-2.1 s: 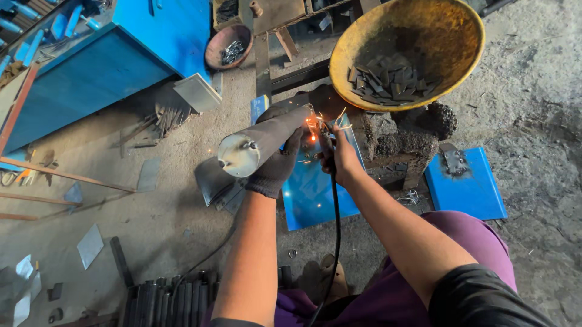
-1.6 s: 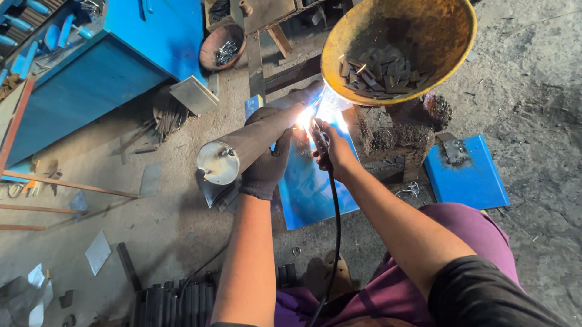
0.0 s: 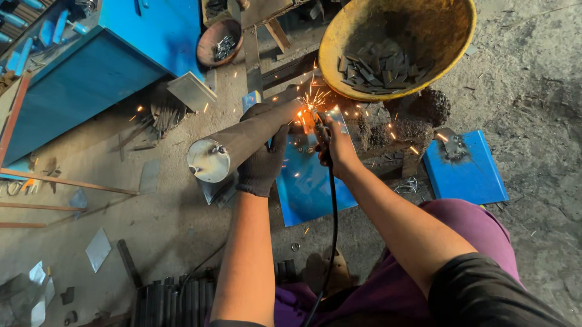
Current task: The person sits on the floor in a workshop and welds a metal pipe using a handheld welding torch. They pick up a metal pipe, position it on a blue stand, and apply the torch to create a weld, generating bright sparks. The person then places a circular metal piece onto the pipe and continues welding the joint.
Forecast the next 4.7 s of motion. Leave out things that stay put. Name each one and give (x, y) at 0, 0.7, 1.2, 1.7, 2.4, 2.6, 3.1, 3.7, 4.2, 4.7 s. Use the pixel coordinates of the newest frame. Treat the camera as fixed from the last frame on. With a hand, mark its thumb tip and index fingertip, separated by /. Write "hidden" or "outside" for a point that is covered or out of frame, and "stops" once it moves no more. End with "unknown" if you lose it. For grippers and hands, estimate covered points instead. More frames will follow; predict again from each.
gray metal pipe with end cap: (247, 135) (249, 138) (248, 137) (248, 137) (247, 138) (248, 138) (247, 140) (248, 141) (220, 136) (220, 136)
welding electrode holder with black cable: (323, 140) (320, 141) (322, 140) (318, 141) (322, 139) (318, 139) (318, 140) (336, 126) (420, 204) (566, 153)
left hand: (287, 126)/(273, 111) (290, 128)/(276, 113) (288, 129)/(272, 112) (288, 128)/(274, 115) (288, 129)/(273, 115) (288, 129)/(274, 115) (287, 130)/(278, 118) (285, 131)/(274, 123) (227, 191)/(224, 188) (251, 186)/(254, 190)
right hand: (331, 119)/(320, 134) (326, 122)/(315, 132) (330, 119)/(320, 133) (324, 123)/(313, 135) (329, 120)/(319, 134) (325, 122)/(317, 140) (323, 123)/(314, 137) (352, 112)/(335, 128) (412, 215)/(419, 178) (533, 167)/(548, 168)

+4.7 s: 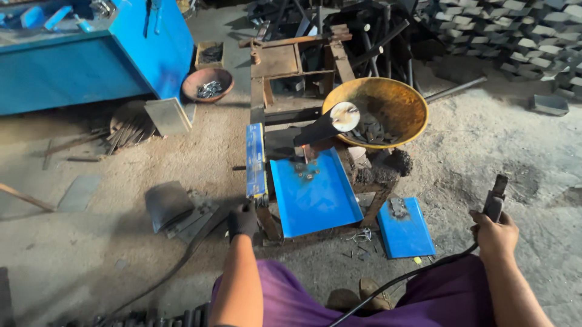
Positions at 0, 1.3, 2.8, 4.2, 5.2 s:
welding electrode holder with black cable: (493, 205) (431, 216) (414, 233) (313, 203) (323, 206)
thin welding rod: hidden hidden (360, 203) (307, 172) (299, 174)
left hand: (253, 202)/(250, 208) (275, 218)/(277, 216) (317, 210)/(315, 208) (309, 199)/(306, 205) (256, 186)/(247, 185)
right hand: (475, 212)/(483, 215) (416, 227)/(428, 213) (413, 243)/(408, 226) (319, 228)/(312, 193) (326, 228)/(324, 193)

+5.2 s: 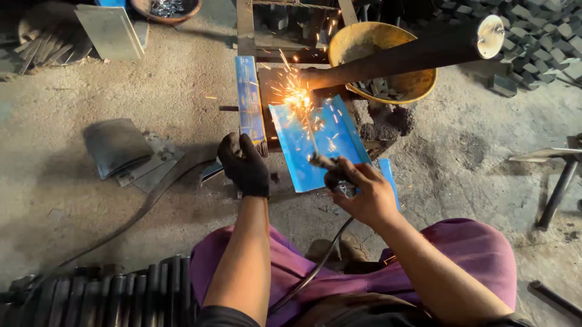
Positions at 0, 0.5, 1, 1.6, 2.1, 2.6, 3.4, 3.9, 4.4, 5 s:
welding electrode holder with black cable: (334, 170) (328, 173) (352, 158) (331, 173) stops
thin welding rod: (310, 130) (307, 132) (324, 123) (311, 132) (312, 129) (313, 133) (313, 135) stops
left hand: (244, 137)/(230, 135) (243, 137)/(230, 135) (242, 137)/(230, 135) (243, 138)/(231, 135) (241, 138)/(230, 135) (257, 141)/(243, 136) stops
right hand: (333, 194)/(340, 156) (328, 194)/(334, 158) (335, 185)/(360, 144) (328, 197)/(339, 158) (326, 195)/(340, 156) (325, 199)/(337, 158) (326, 201)/(337, 163) (326, 200)/(337, 161) stops

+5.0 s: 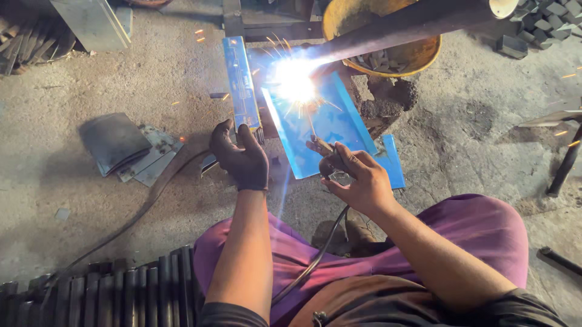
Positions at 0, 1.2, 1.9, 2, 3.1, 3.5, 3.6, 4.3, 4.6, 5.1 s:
gray metal pipe with end cap: (409, 30) (409, 30) (387, 29) (386, 28) (237, 73) (199, 122) stops
blue sheet-metal tray: (318, 124) (318, 124) (325, 126) (325, 127) (302, 17) (260, 24) (259, 26) stops
welding electrode holder with black cable: (331, 155) (333, 157) (437, 143) (434, 143) (412, 139) (393, 139) (389, 137) (385, 140) stops
thin welding rod: (309, 118) (310, 118) (408, 85) (408, 86) (374, 99) (354, 97) (351, 98) (350, 100) stops
left hand: (244, 127)/(228, 123) (241, 128)/(225, 124) (308, 79)/(294, 36) (336, 68)/(332, 12) (190, 66)/(172, 62) (154, 116)/(154, 115) (155, 118)/(155, 119) (158, 124)/(149, 124) stops
right hand: (326, 183)/(338, 142) (326, 183)/(340, 143) (443, 136)/(436, 137) (441, 132)/(433, 137) (389, 170)/(426, 128) (367, 165)/(403, 125) (365, 166)/(400, 125) (361, 166)/(396, 126) stops

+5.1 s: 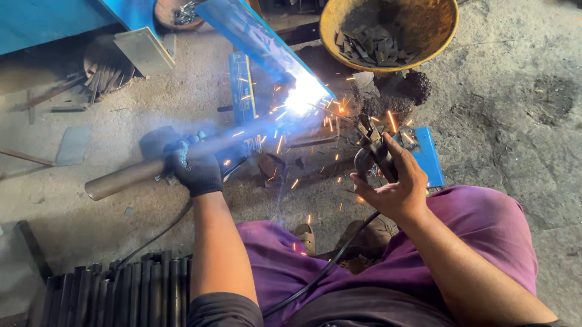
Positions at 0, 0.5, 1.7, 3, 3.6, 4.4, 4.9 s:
gray metal pipe with end cap: (198, 151) (197, 152) (198, 148) (197, 141) (199, 140) (194, 134) (192, 129)
blue sheet-metal tray: (261, 45) (257, 46) (266, 45) (299, 47) (291, 45) (279, 39) (274, 37)
welding electrode holder with black cable: (377, 150) (376, 150) (384, 149) (373, 138) (371, 139) (370, 141) (366, 144)
left hand: (182, 147)/(180, 147) (180, 148)/(179, 146) (181, 141)/(173, 141) (197, 127)/(178, 128) (198, 122)/(182, 123) (193, 112)/(187, 117) (194, 103)/(192, 110)
right hand: (355, 176)/(388, 134) (353, 177)/(386, 135) (358, 175)/(393, 136) (354, 168)/(384, 123) (352, 166)/(382, 124) (349, 168)/(380, 127) (347, 169)/(376, 131)

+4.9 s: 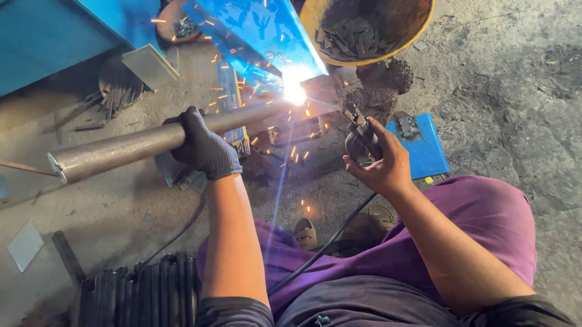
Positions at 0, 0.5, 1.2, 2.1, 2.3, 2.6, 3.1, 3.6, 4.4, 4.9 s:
gray metal pipe with end cap: (182, 134) (182, 123) (185, 114) (188, 103) (191, 97) (192, 88) (195, 81) stops
blue sheet-metal tray: (256, 36) (253, 36) (251, 33) (250, 32) (249, 32) (249, 31) (245, 29) stops
welding electrode holder with black cable: (363, 133) (362, 136) (359, 152) (359, 152) (359, 153) (356, 157) stops
thin welding rod: (323, 104) (323, 105) (326, 116) (326, 117) (326, 117) stops
left hand: (188, 110)/(187, 116) (193, 97)/(195, 107) (196, 88)/(197, 98) (208, 77)/(212, 90) (212, 72)/(215, 87) (213, 64)/(213, 75) (218, 58)/(211, 71) (218, 55)/(201, 66) stops
right hand: (346, 161)/(371, 118) (346, 162)/(369, 121) (346, 170)/(362, 138) (345, 172)/(359, 144) (344, 172)/(359, 146) (344, 175)/(357, 148) (344, 175)/(356, 151) stops

